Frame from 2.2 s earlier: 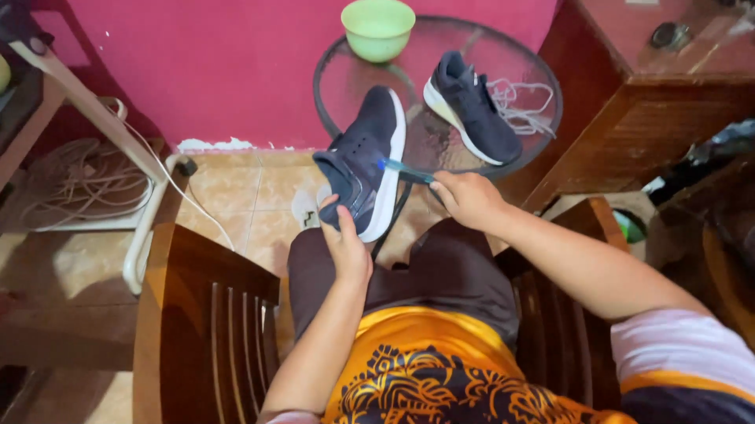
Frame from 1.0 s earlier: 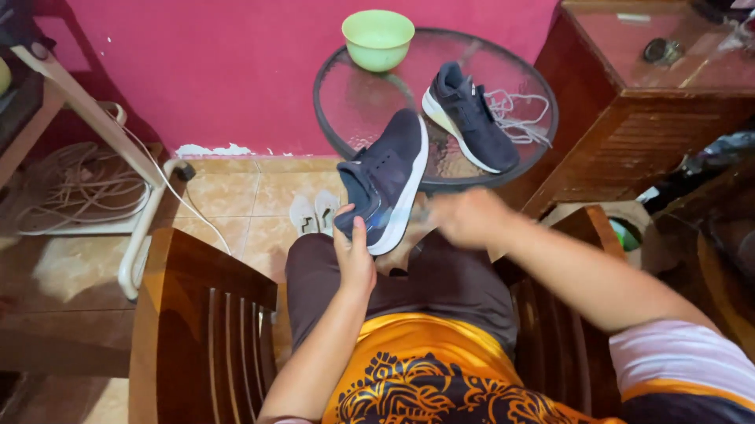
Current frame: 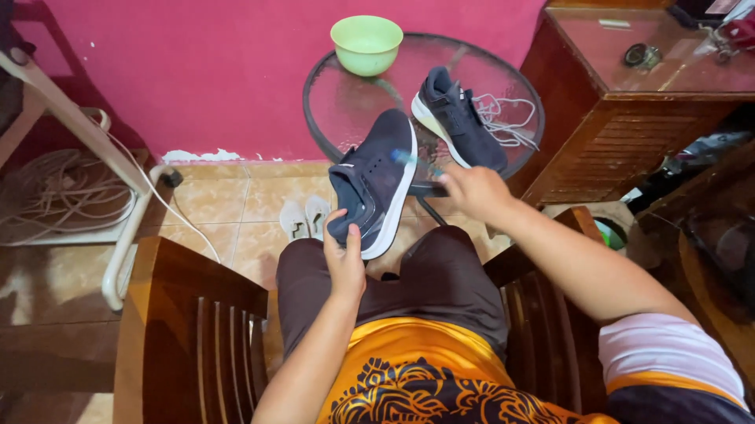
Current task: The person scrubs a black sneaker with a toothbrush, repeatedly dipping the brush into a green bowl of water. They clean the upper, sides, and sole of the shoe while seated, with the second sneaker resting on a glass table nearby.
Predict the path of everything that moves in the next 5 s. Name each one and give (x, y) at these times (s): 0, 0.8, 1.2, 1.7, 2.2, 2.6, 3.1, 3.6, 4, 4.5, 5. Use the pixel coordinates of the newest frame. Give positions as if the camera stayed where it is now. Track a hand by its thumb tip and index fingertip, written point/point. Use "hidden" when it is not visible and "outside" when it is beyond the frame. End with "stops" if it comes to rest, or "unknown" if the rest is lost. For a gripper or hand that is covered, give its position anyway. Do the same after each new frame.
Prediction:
black sneaker with white sole: (375, 183) (390, 195) (393, 198) (379, 183) (380, 191) (378, 189) (362, 188) (363, 185) (361, 184) (370, 184) (385, 189)
blue toothbrush: (421, 166) (442, 152) (441, 155) (450, 142) (412, 183) (406, 196) (430, 148) (383, 233) (401, 183) (393, 195) (393, 215)
left hand: (350, 223)/(341, 210) (361, 232)/(349, 220) (369, 231)/(355, 221) (354, 229)/(339, 218) (355, 224)/(341, 212) (350, 224)/(339, 212) (336, 221)/(329, 216) (336, 220)/(336, 217) (328, 221)/(333, 214) (350, 223)/(341, 215) (396, 239)/(364, 217)
right hand: (441, 179)/(452, 184) (467, 169)/(472, 167) (463, 171)/(459, 164) (468, 162)/(469, 160) (436, 195)/(435, 192) (436, 204)/(426, 196) (455, 172)/(447, 164) (417, 234)/(403, 223) (428, 196)/(420, 185) (420, 202)/(414, 193) (426, 222)/(414, 210)

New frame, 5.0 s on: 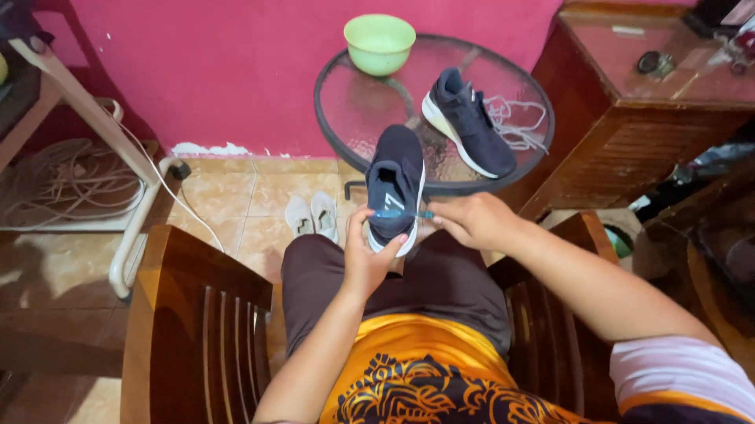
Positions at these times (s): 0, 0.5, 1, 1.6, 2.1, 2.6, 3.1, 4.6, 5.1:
black sneaker with white sole: (395, 188) (382, 179) (399, 173) (411, 171) (412, 172) (410, 169) (412, 168) (422, 175) (368, 160)
blue toothbrush: (402, 214) (425, 193) (440, 199) (425, 205) (426, 210) (427, 204) (429, 202) (463, 102) (398, 32)
left hand: (405, 238)/(373, 215) (407, 241)/(383, 220) (416, 239)/(413, 221) (423, 238)/(391, 197) (415, 240)/(391, 195) (408, 238)/(388, 198) (407, 233)/(379, 193) (396, 241)/(390, 220) (366, 204)/(331, 180)
right hand: (435, 222)/(423, 210) (458, 200)/(454, 191) (471, 212)/(471, 209) (458, 215)/(454, 207) (458, 213)/(451, 206) (459, 209)/(445, 198) (451, 208)/(443, 199) (481, 108)/(489, 106) (424, 21)/(422, 30)

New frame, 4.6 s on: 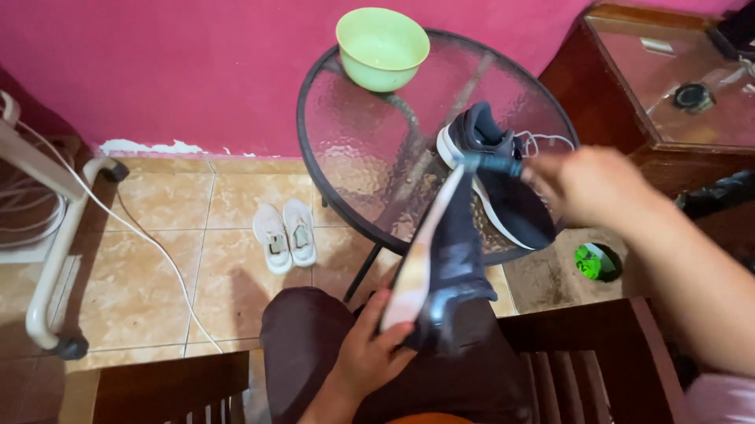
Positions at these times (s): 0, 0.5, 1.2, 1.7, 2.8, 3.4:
black sneaker with white sole: (446, 259) (377, 241) (374, 229) (380, 248) (392, 268) (384, 275)
blue toothbrush: (499, 166) (405, 46) (439, 35) (411, 249) (425, 242) (460, 223)
left hand: (413, 344)/(409, 326) (376, 304)/(329, 270) (378, 286)/(318, 254) (371, 289)/(322, 268) (389, 323)/(335, 295) (375, 336)/(321, 303)
right hand: (525, 180)/(531, 174) (441, 37)/(436, 46) (469, 48)/(480, 68) (454, 264)/(449, 258) (460, 262)/(466, 262) (499, 242)/(497, 239)

